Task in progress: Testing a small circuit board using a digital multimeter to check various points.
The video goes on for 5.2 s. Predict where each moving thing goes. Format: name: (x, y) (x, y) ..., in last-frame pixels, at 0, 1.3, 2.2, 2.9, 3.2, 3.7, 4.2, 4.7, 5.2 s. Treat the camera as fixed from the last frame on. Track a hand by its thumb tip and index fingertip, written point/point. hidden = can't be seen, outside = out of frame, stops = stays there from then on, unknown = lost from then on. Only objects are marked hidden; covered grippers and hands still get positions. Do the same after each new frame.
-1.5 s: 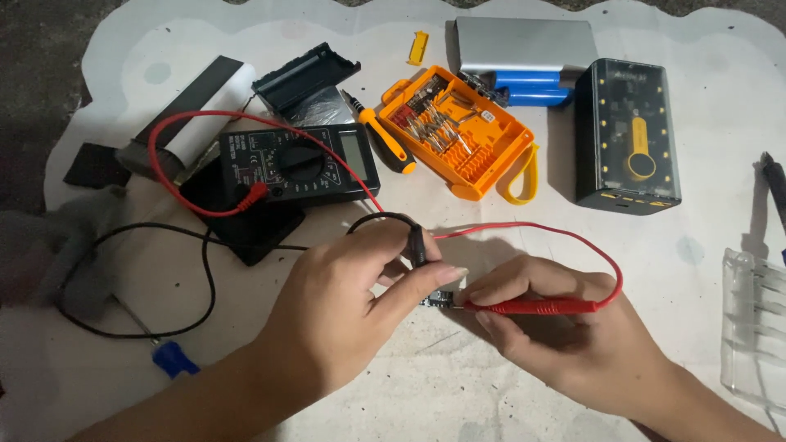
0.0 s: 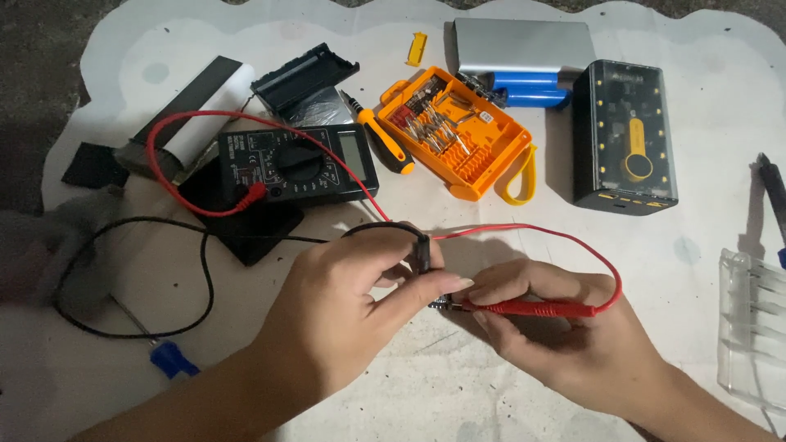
red multimeter probe: (528, 308) (531, 316) (532, 303) (524, 297) (509, 272) stops
black multimeter probe: (422, 255) (422, 255) (408, 239) (417, 243) (419, 246) (421, 247) (416, 242) (401, 228) (405, 233)
left hand: (456, 282)/(437, 274) (456, 283)/(435, 279) (443, 269)/(423, 264) (451, 275)/(437, 271) (454, 281)/(439, 270) (456, 282)/(441, 272) (452, 275)/(439, 265) (431, 249)/(429, 250) (439, 258)/(428, 259)
right hand: (480, 324)/(469, 311) (476, 327)/(466, 320) (480, 322)/(476, 315) (476, 315)/(466, 307) (476, 307)/(459, 291) (476, 306)/(458, 290) (477, 305)/(460, 290) (477, 301)/(464, 289) (477, 300)/(458, 295)

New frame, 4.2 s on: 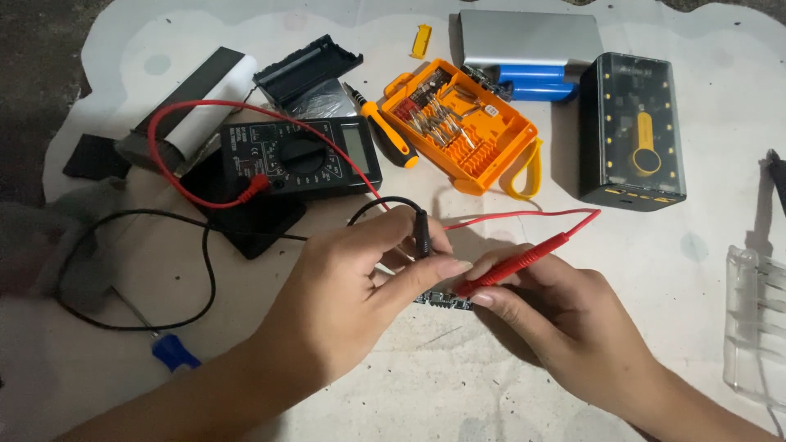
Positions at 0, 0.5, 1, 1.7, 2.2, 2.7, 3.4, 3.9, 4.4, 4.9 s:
red multimeter probe: (513, 264) (515, 263) (516, 264) (516, 263) (516, 265) (516, 267) (517, 268) (521, 268) (531, 261) (545, 265)
black multimeter probe: (421, 235) (406, 221) (410, 225) (416, 231) (418, 233) (416, 231) (416, 233) (417, 233) (416, 223) (430, 276)
left hand: (457, 268)/(444, 259) (436, 241)/(434, 243) (445, 251)/(433, 252) (451, 265)/(430, 258) (454, 271)/(430, 265) (450, 264)/(429, 256) (451, 264)/(432, 258) (451, 264)/(429, 256) (446, 251)/(422, 266) (435, 321)/(433, 299)
right hand: (481, 299)/(464, 284) (482, 295)/(469, 283) (482, 295)/(462, 290) (481, 295)/(465, 288) (485, 297)/(465, 286) (485, 300)/(469, 290) (483, 301)/(467, 291) (486, 298)/(472, 288) (493, 295)/(479, 291) (499, 284)/(484, 277)

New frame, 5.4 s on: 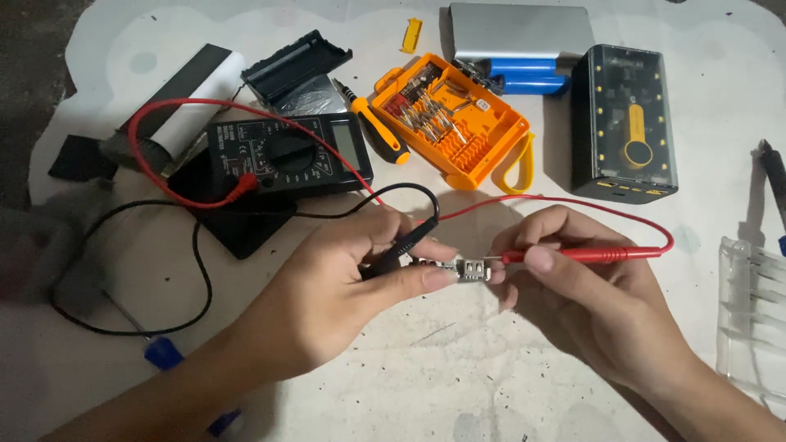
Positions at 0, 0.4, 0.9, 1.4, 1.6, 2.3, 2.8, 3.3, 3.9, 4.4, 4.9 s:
red multimeter probe: (580, 255) (594, 264) (592, 301) (587, 299) (588, 297) (600, 301) (593, 306) (593, 254) (594, 296) (596, 289) (563, 293)
black multimeter probe: (402, 246) (378, 229) (407, 265) (408, 269) (408, 268) (406, 249) (386, 252) (368, 252) (358, 245) (360, 225) (357, 199)
small circuit board: (454, 269) (447, 245) (456, 273) (461, 281) (459, 281) (461, 261) (438, 247) (443, 250) (455, 262) (456, 255) (440, 270)
left hand: (445, 275)/(452, 257) (440, 259)/(431, 243) (473, 334)/(410, 285) (478, 351)/(409, 290) (477, 353)/(407, 287) (460, 312)/(441, 277) (456, 283)/(426, 254) (439, 264)/(427, 262) (443, 277)/(435, 271) (434, 265)/(439, 227) (403, 227)/(431, 186)
right hand: (532, 258)/(523, 254) (540, 264)/(543, 256) (528, 290)/(546, 277) (527, 290)/(541, 274) (525, 285)/(538, 275) (536, 292)/(557, 274) (530, 303)/(544, 278) (532, 260)/(524, 252) (525, 300)/(523, 292) (523, 293)/(514, 279) (510, 304)/(487, 286)

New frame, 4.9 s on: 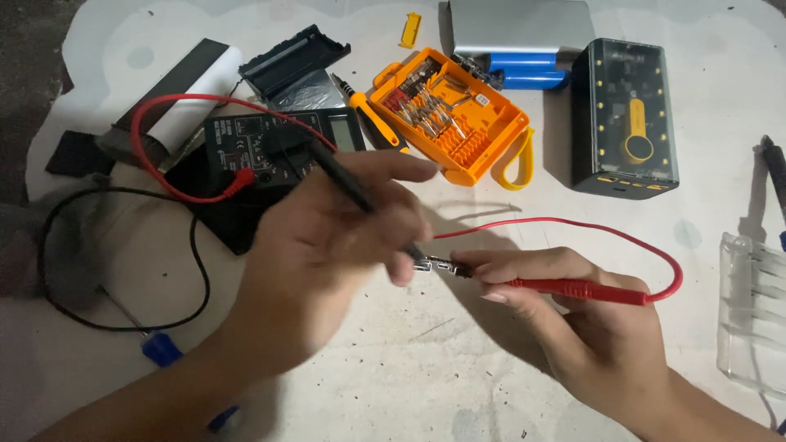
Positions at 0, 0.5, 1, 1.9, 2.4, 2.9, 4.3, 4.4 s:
red multimeter probe: (565, 287) (564, 288) (560, 269) (518, 239) (534, 224) (554, 211) (650, 248) (650, 247)
black multimeter probe: (356, 193) (377, 232) (377, 225) (389, 220) (370, 202) (359, 194) (374, 217) (362, 215)
small circuit board: (441, 265) (459, 269) (458, 273) (447, 298) (459, 279) (470, 257) (489, 252) (489, 252)
left hand: (403, 220)/(431, 180) (446, 256)/(449, 220) (449, 256)/(445, 239) (440, 241)/(445, 276) (423, 215)/(434, 245) (408, 203)/(426, 230) (416, 226)/(450, 244) (418, 228)/(445, 248)
right hand: (511, 299)/(488, 281) (511, 302)/(493, 284) (501, 290)/(486, 275) (498, 274)/(476, 254) (516, 255)/(492, 238) (531, 236)/(508, 223) (560, 264)/(564, 255) (559, 264)/(561, 257)

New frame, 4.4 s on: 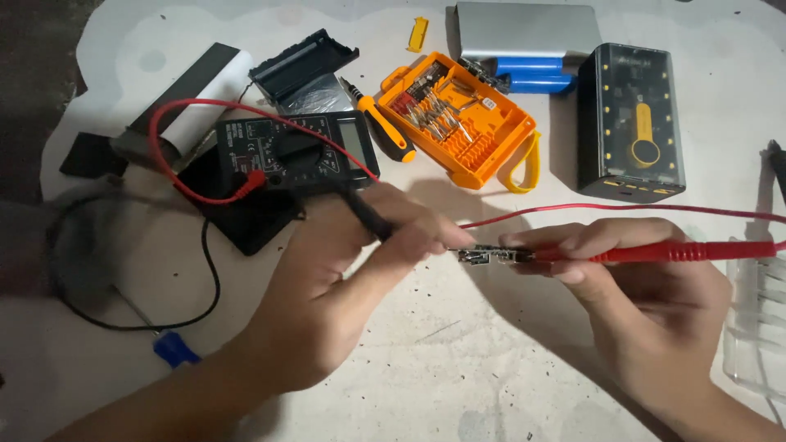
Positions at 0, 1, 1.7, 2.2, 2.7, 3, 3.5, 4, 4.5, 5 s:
red multimeter probe: (653, 252) (648, 255) (637, 259) (629, 258) (602, 225) (599, 224) (616, 254) (600, 265) (595, 263) (585, 274)
black multimeter probe: (371, 219) (422, 287) (428, 285) (417, 268) (337, 208) (327, 214) (335, 241) (352, 260) (344, 260) (343, 258)
small circuit board: (494, 255) (492, 267) (486, 265) (485, 268) (475, 259) (474, 258) (480, 265) (473, 277) (472, 276) (457, 291)
left hand: (425, 232)/(452, 251) (443, 256)/(470, 252) (439, 253)/(465, 248) (428, 253)/(462, 250) (382, 216)/(428, 233) (396, 220)/(429, 214) (425, 246)/(444, 262) (371, 263)/(447, 281) (408, 254)/(433, 279) (420, 250)/(435, 278)
right hand: (563, 268)/(565, 261) (555, 271)/(561, 263) (543, 276)/(550, 265) (538, 274)/(543, 262) (540, 256)/(532, 247) (539, 256)/(531, 242) (534, 276)/(533, 260) (522, 292)/(523, 276) (521, 290)/(522, 274) (516, 300)/(509, 295)

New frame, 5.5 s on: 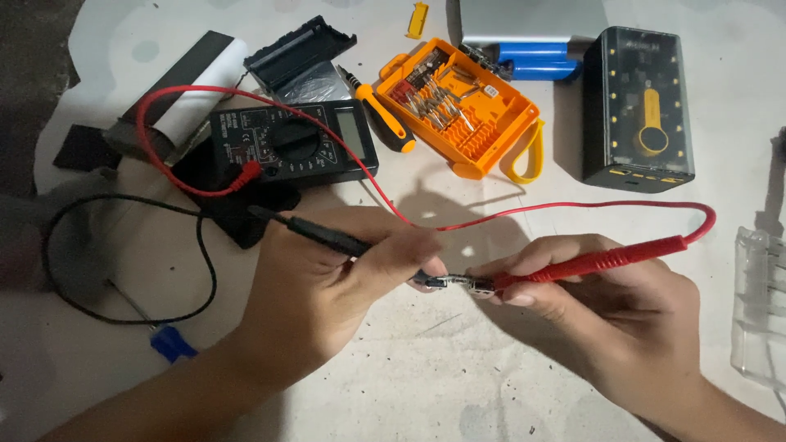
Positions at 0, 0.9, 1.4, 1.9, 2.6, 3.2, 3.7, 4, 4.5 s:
red multimeter probe: (591, 263) (599, 246) (598, 233) (609, 222) (614, 220) (576, 213) (584, 220) (620, 217) (632, 230)
black multimeter probe: (348, 244) (352, 240) (349, 233) (312, 228) (393, 286) (411, 300) (406, 299) (386, 279) (391, 282)
small circuit board: (457, 284) (468, 260) (469, 264) (473, 254) (497, 270) (495, 285) (498, 291) stops
left hand: (434, 240)/(439, 269) (445, 241)/(449, 248) (450, 248)/(458, 242) (387, 188)/(424, 217) (474, 276)/(487, 252) (460, 277)/(474, 267) (461, 281)/(477, 283) (463, 273)/(488, 275) (471, 285)/(483, 284)
right hand: (519, 292)/(513, 285) (525, 273)/(524, 258) (527, 266)/(524, 253) (537, 256)/(534, 241) (557, 261)/(548, 246) (538, 258)/(521, 241) (537, 266)/(524, 246) (558, 264)/(548, 243) (550, 279)/(544, 264)

